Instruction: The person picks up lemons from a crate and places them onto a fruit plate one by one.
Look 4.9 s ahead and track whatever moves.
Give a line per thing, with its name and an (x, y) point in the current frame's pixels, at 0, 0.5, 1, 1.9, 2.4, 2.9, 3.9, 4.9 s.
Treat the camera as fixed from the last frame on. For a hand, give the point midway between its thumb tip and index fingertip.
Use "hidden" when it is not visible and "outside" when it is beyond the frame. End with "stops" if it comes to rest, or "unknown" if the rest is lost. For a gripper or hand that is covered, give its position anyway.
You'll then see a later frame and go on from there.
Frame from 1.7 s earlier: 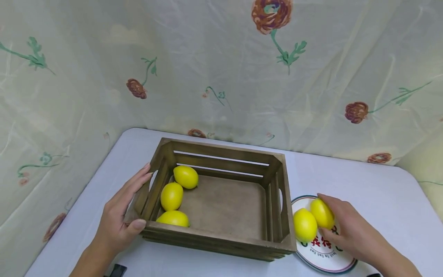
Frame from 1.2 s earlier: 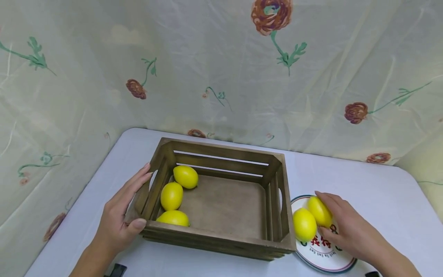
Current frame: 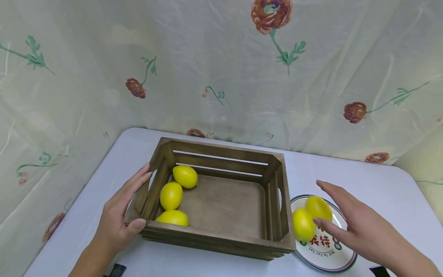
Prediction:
right hand: (313, 197) (298, 188) (267, 188) (225, 197) (192, 196) (176, 209) (179, 216) (189, 207)

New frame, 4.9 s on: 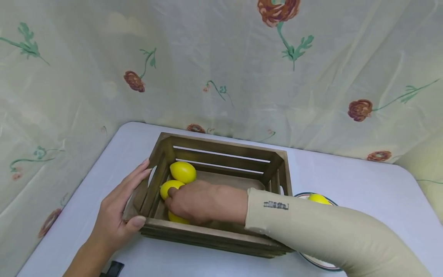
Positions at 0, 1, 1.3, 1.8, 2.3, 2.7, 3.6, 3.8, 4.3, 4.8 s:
yellow lemon: (179, 215) (172, 205) (180, 204) (198, 201) (221, 210) (242, 225) (332, 234) (344, 232) (356, 230) (353, 227)
right hand: (189, 205) (181, 199) (188, 198) (207, 199) (224, 206) (240, 216) (313, 218) (329, 218) (343, 218) (340, 217)

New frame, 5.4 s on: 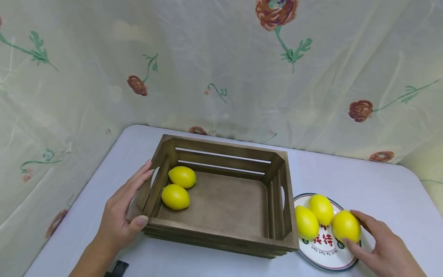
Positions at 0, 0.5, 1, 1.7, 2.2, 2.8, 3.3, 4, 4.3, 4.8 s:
right hand: (342, 220) (338, 215) (338, 214) (335, 200) (310, 190) (252, 178) (209, 178) (179, 196) (183, 195) (188, 198)

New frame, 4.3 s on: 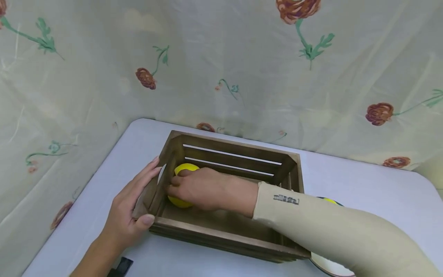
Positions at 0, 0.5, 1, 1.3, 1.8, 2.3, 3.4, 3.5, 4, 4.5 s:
yellow lemon: (181, 196) (184, 202) (187, 207) (188, 209) (186, 208) (183, 206) (183, 183) (184, 184) (201, 198) (234, 226)
right hand: (189, 194) (195, 197) (198, 201) (199, 203) (195, 204) (192, 203) (188, 183) (188, 183) (204, 196) (236, 222)

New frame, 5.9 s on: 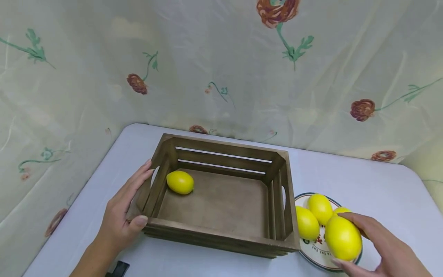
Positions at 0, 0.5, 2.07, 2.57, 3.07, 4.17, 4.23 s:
yellow lemon: (343, 238) (332, 244) (326, 243) (321, 247) stops
right hand: (329, 232) (324, 238) (315, 235) (323, 227) (323, 216) (271, 198) (266, 197)

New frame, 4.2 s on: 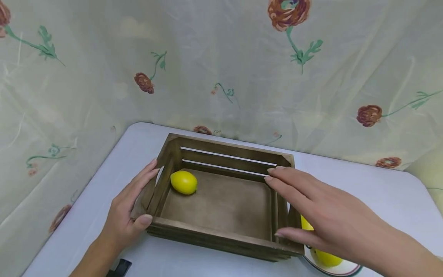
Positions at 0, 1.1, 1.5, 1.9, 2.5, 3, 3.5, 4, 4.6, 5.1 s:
yellow lemon: (183, 182) (183, 182) (183, 182) (182, 182) (189, 187) (195, 192) stops
right hand: (273, 199) (196, 182) (191, 184) (190, 185) (196, 188) (202, 192) (202, 190) stops

